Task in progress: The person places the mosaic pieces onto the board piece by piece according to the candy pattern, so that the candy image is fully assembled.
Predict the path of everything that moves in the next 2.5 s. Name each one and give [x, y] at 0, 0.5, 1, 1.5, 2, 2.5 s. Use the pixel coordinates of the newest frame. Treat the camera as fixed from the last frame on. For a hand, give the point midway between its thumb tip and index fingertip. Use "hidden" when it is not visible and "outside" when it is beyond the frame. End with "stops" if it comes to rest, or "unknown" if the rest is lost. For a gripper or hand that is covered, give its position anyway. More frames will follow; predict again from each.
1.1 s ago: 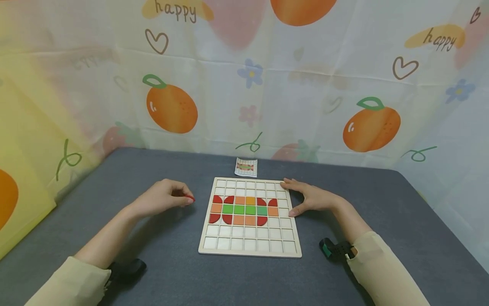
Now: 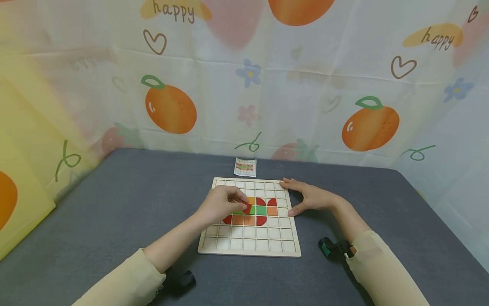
red quarter-circle mosaic piece: [248, 207] [269, 218] [275, 221] [275, 222] [276, 221] hidden
left hand: [243, 205] [263, 214] [270, 217] stops

